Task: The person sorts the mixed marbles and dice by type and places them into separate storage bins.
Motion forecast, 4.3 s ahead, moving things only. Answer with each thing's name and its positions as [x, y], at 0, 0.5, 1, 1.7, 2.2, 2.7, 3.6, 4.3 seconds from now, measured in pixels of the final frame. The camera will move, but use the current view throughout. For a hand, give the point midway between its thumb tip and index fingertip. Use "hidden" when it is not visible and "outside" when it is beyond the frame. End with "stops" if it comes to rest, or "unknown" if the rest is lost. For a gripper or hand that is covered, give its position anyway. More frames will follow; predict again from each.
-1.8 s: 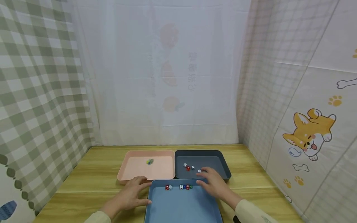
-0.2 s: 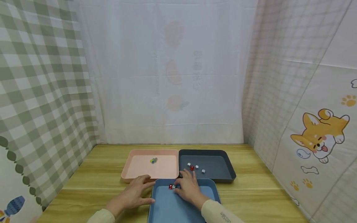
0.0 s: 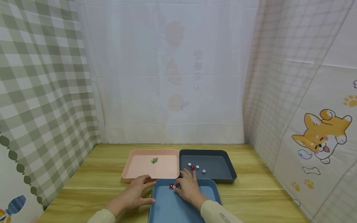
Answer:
white die: [175, 186] [174, 187] [173, 187] [173, 187] [175, 184] [183, 171] [209, 161] [212, 170]
right hand: [178, 190] [178, 191] [178, 191] [177, 191] [179, 188] [187, 174] [213, 164] [214, 163]

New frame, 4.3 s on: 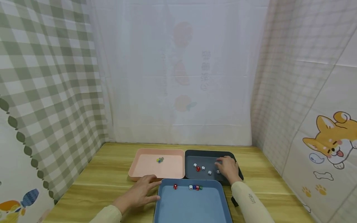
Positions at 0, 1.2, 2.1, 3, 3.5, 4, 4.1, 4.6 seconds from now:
red die: [175, 186] [175, 186] [175, 187] [176, 182] [182, 171] [200, 161] [204, 160] [216, 163]
right hand: [220, 164] [194, 165] [180, 190] [179, 187] [185, 174] [204, 164] [208, 163] [220, 166]

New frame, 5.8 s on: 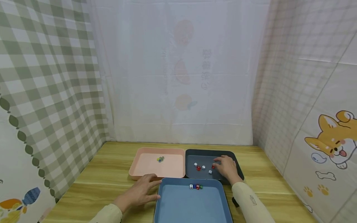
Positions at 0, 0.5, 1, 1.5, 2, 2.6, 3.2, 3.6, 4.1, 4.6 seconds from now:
white die: [191, 186] [191, 186] [191, 186] [191, 187] [189, 188] [187, 177] [214, 163] [221, 165] [223, 172] [223, 172]
right hand: [218, 164] [202, 164] [193, 181] [194, 188] [192, 191] [191, 181] [217, 167] [225, 167] [227, 165] [225, 168]

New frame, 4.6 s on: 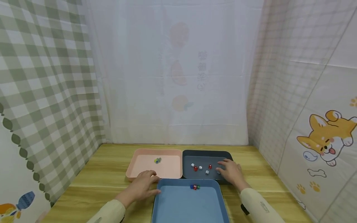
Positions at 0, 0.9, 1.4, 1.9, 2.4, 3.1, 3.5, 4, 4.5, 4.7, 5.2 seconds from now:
blue marble: [192, 186] [192, 186] [192, 186] [192, 186] [192, 186] [192, 187] [191, 187] [190, 178] [174, 161] [165, 155] [156, 156]
left hand: [163, 188] [183, 176] [189, 180] [194, 185] [194, 190] [195, 191] [194, 191] [193, 183] [177, 163] [168, 157] [158, 158]
right hand: [221, 168] [216, 178] [219, 184] [220, 187] stops

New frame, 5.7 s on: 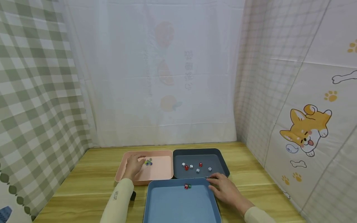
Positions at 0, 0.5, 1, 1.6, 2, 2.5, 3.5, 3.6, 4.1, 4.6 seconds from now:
green marble: [190, 186] [190, 186] [190, 186] [190, 186] [190, 186] [189, 187] [189, 187] [189, 187] [191, 186] [189, 173]
left hand: [148, 158] [150, 152] [167, 151] [189, 167] [194, 177] [194, 186] [193, 190] [193, 190] [195, 189] [192, 178]

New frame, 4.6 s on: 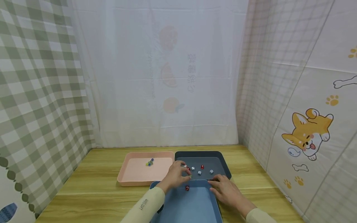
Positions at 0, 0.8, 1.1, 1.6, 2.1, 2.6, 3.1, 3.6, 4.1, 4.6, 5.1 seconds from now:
green marble: [191, 175] [166, 156] [154, 155] [148, 160] [154, 163] stops
left hand: [194, 180] [169, 158] [157, 158] [150, 163] [150, 160] [152, 161] [153, 164] [154, 173] [156, 184] [155, 192] [155, 195]
right hand: [213, 187] [213, 187] [213, 187] [212, 187] [213, 187] [213, 187] [213, 187] [213, 188] [211, 186] [204, 183] [192, 179]

